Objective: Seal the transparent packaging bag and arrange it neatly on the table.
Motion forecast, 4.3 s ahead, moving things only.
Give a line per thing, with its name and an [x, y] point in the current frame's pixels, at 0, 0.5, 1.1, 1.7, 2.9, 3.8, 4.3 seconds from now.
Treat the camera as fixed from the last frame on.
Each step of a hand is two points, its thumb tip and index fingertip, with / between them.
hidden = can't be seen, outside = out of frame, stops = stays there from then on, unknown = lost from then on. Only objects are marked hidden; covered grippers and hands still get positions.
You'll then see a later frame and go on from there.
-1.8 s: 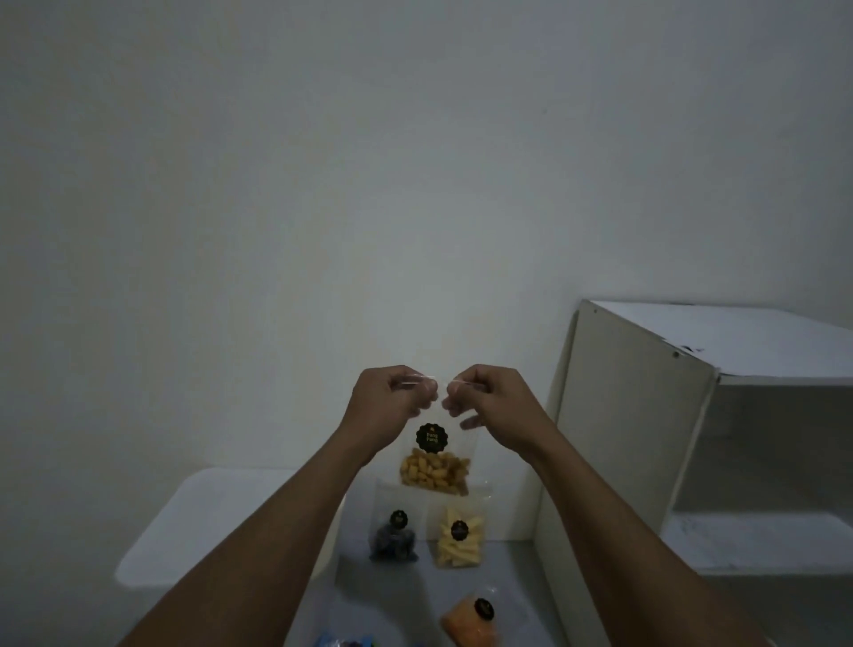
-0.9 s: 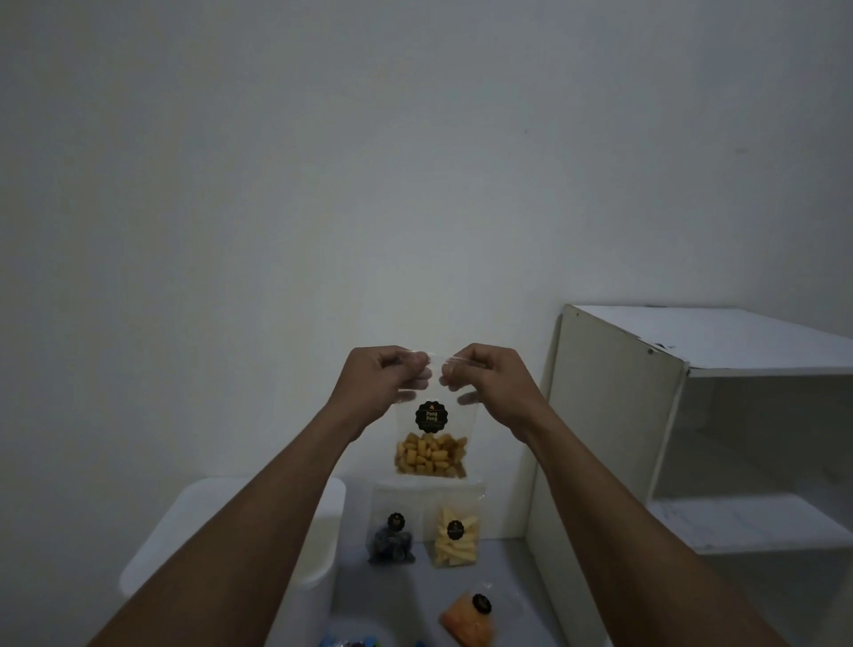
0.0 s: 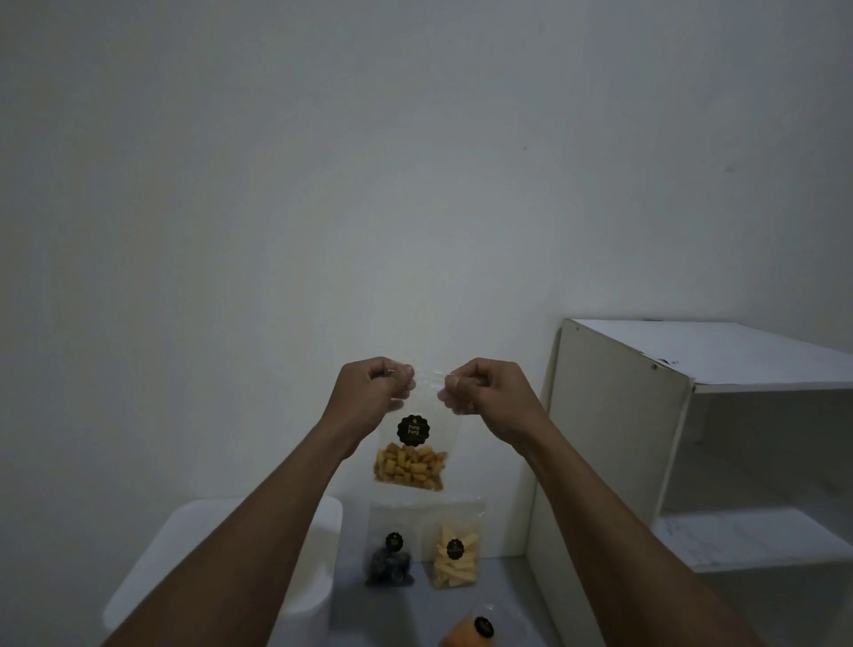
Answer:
clear bag of golden-brown snacks: [413, 435] [436, 435] [425, 429] [421, 436] [411, 457] [397, 566] [392, 571]
left hand: [407, 368]/[412, 378] [429, 368]/[435, 375] [423, 349]/[407, 376] [433, 376]/[436, 385] [395, 427]/[390, 408] [377, 572]/[386, 576] [369, 576]/[372, 577]
right hand: [452, 382]/[450, 387] [458, 377]/[456, 385] [451, 377]/[450, 384] [439, 386]/[444, 392] [444, 422]/[438, 427] [424, 569]/[415, 566] [419, 574]/[410, 565]

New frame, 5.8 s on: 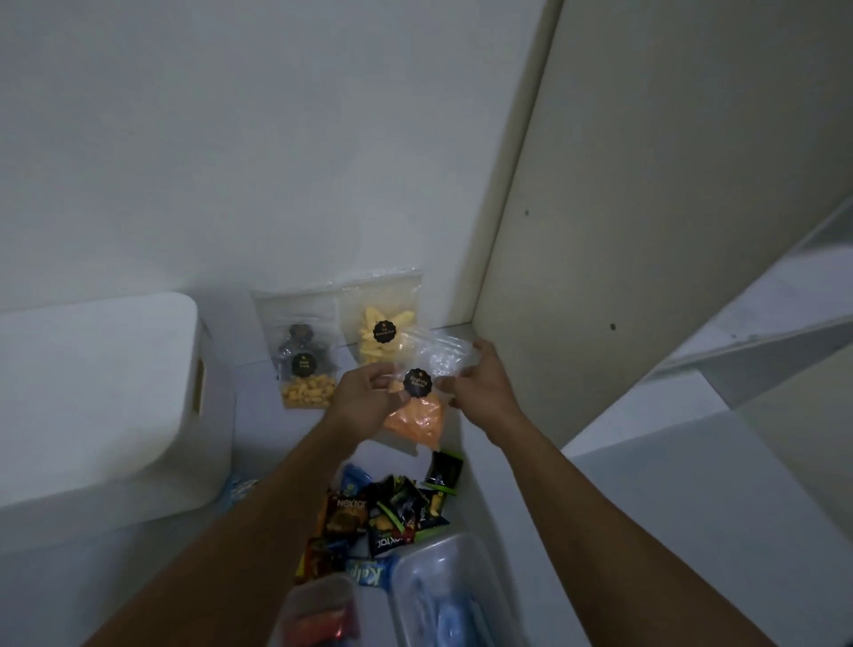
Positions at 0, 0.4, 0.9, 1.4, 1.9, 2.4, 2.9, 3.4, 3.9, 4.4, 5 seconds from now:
clear bag of orange snacks: [420, 392] [352, 343] [270, 257] [224, 250] [230, 250] [252, 203] [216, 181] [213, 165] [207, 89] [185, 83] [221, 163]
left hand: [406, 396]/[400, 367] [314, 298]/[323, 305] [111, 47]/[169, 139] [158, 104]/[177, 136] [119, 118]/[158, 135] outside outside outside outside unknown
right hand: [436, 382]/[466, 343] [399, 306]/[387, 313] [299, 158]/[260, 155] [284, 122]/[258, 192] [278, 118]/[284, 166] outside/[261, 21] outside outside outside outside outside

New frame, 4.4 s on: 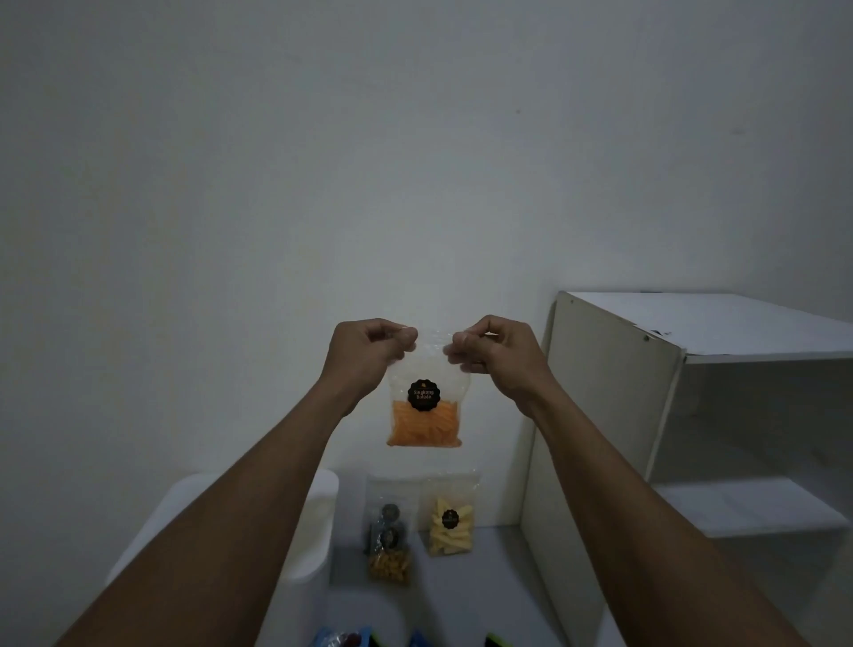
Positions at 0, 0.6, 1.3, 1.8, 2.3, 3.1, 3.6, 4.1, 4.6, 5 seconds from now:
clear bag of orange snacks: [425, 396] [427, 414] [408, 422] [428, 422] [429, 417] [418, 421] [414, 431] [450, 487] [452, 529] [452, 546]
left hand: [413, 332]/[414, 337] [420, 351]/[422, 355] [402, 353]/[405, 361] [410, 361]/[411, 364] [431, 349]/[422, 371] [423, 377]/[429, 381] [410, 381]/[415, 386] [434, 476]/[440, 479] [438, 521]/[436, 525] [436, 542]/[433, 539]
right hand: [458, 338]/[461, 346] [446, 358]/[443, 363] [435, 367]/[434, 377] [442, 366]/[441, 374] [441, 370]/[439, 376] [443, 379]/[438, 387] [426, 381]/[425, 393] [476, 450]/[468, 443] [475, 520]/[470, 518] [481, 536]/[475, 532]

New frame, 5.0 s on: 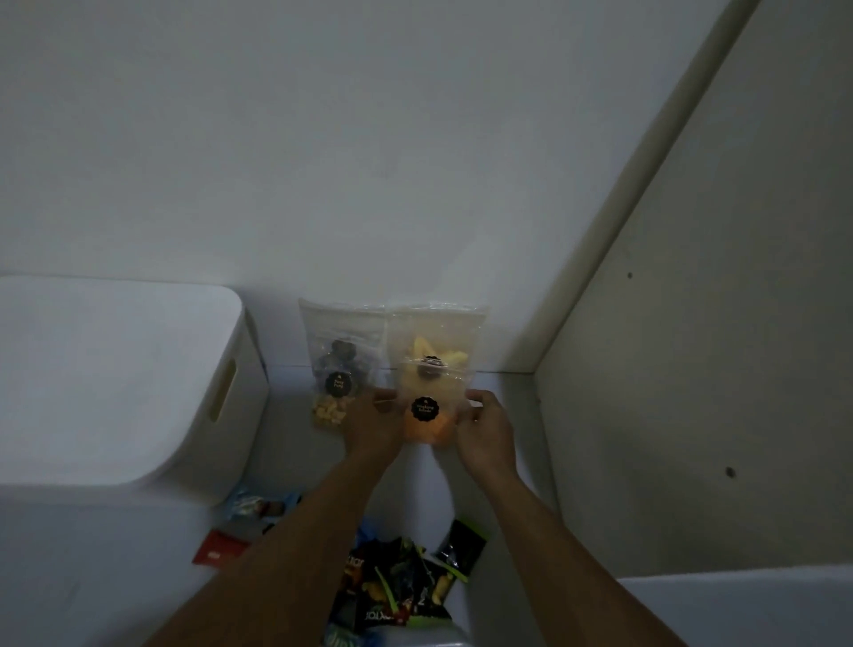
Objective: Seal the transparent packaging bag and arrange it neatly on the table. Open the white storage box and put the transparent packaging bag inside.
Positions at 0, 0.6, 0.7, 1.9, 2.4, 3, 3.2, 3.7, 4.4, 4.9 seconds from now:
white storage box lid: [80, 378] [80, 378] [80, 378] [125, 370] [114, 358] [104, 360] [95, 357] outside outside outside
left hand: [401, 403]/[398, 397] [317, 305]/[296, 286] [248, 285]/[226, 260] outside outside outside outside outside outside outside
right hand: [469, 403]/[462, 393] [385, 324]/[413, 316] [335, 305]/[377, 304] [93, 375]/[206, 362] [72, 363]/[189, 347] [83, 370]/[175, 360] [77, 368]/[166, 361] outside/[73, 422] outside outside

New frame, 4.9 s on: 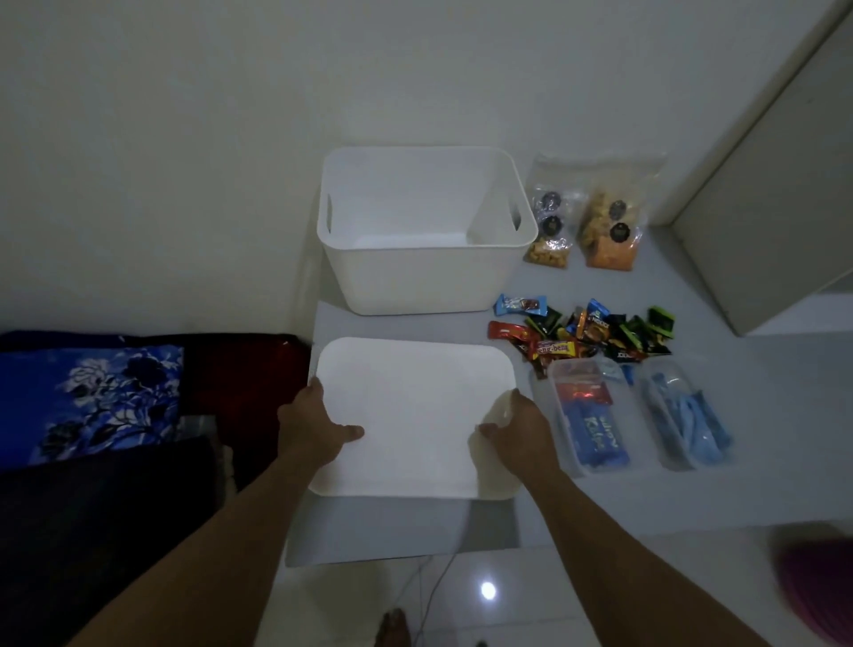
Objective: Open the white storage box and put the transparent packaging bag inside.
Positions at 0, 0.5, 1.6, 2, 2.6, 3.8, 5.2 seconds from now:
clear bag of golden-brown snacks: [552, 232] [552, 232] [552, 232] [557, 234] [564, 237] [611, 181] [387, 198]
clear bag of orange snacks: [617, 236] [617, 236] [617, 236] [617, 236] [616, 235] [668, 181] [452, 214]
white storage box lid: [414, 419] [412, 417] [400, 353] stops
left hand: [365, 425]/[309, 380] [363, 428]/[315, 384] [613, 266]/[584, 233] [614, 205]/[599, 185] [560, 207]/[542, 185] [622, 128]/[643, 113] [384, 141]/[399, 136]
right hand: [481, 420]/[516, 391] [477, 423]/[507, 388] [655, 268]/[673, 236] [665, 206]/[676, 182] [642, 204]/[652, 180] [705, 137]/[680, 122] [471, 179]/[452, 170]

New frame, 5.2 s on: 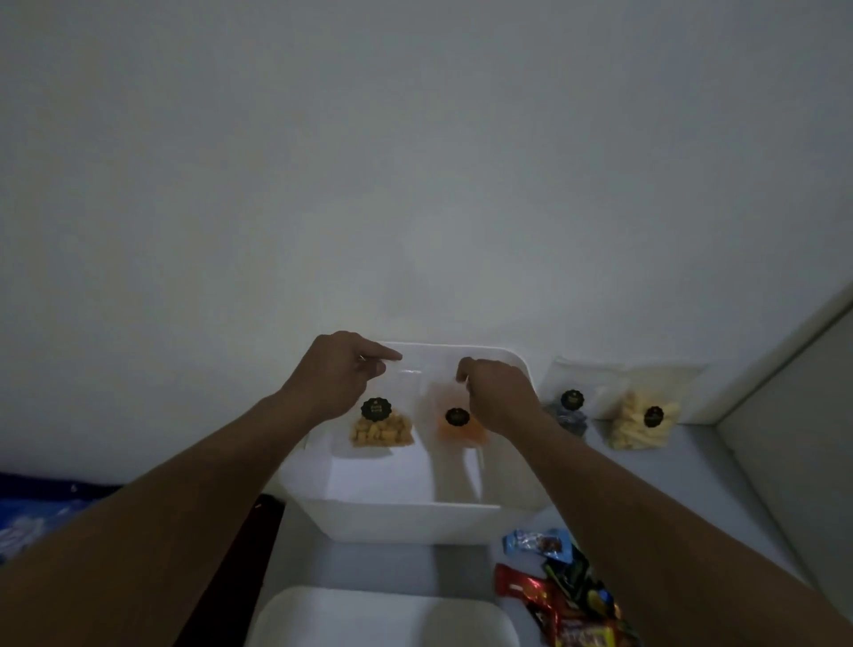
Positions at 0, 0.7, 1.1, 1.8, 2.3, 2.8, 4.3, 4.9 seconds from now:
clear bag of golden-brown snacks: [380, 412] [435, 430] [470, 439] [474, 429] stops
clear bag of orange snacks: [458, 418] [476, 409] stops
clear bag of dark snacks: [570, 402] [570, 402] [570, 402] [570, 402] [570, 402] [570, 402] [603, 404] [617, 413]
left hand: [381, 361]/[399, 355] [437, 382]/[453, 377] [474, 407]/[487, 399] [484, 379]/[476, 362] [640, 373]/[632, 351] [603, 390]/[595, 362] [596, 376]/[586, 357] [603, 391]/[609, 381]
right hand: [482, 390]/[461, 375] [511, 376]/[516, 351] [514, 389]/[531, 360] [524, 382]/[537, 361] [656, 399]/[664, 360] [688, 397]/[689, 361] [697, 390]/[680, 372] [702, 379]/[689, 381]

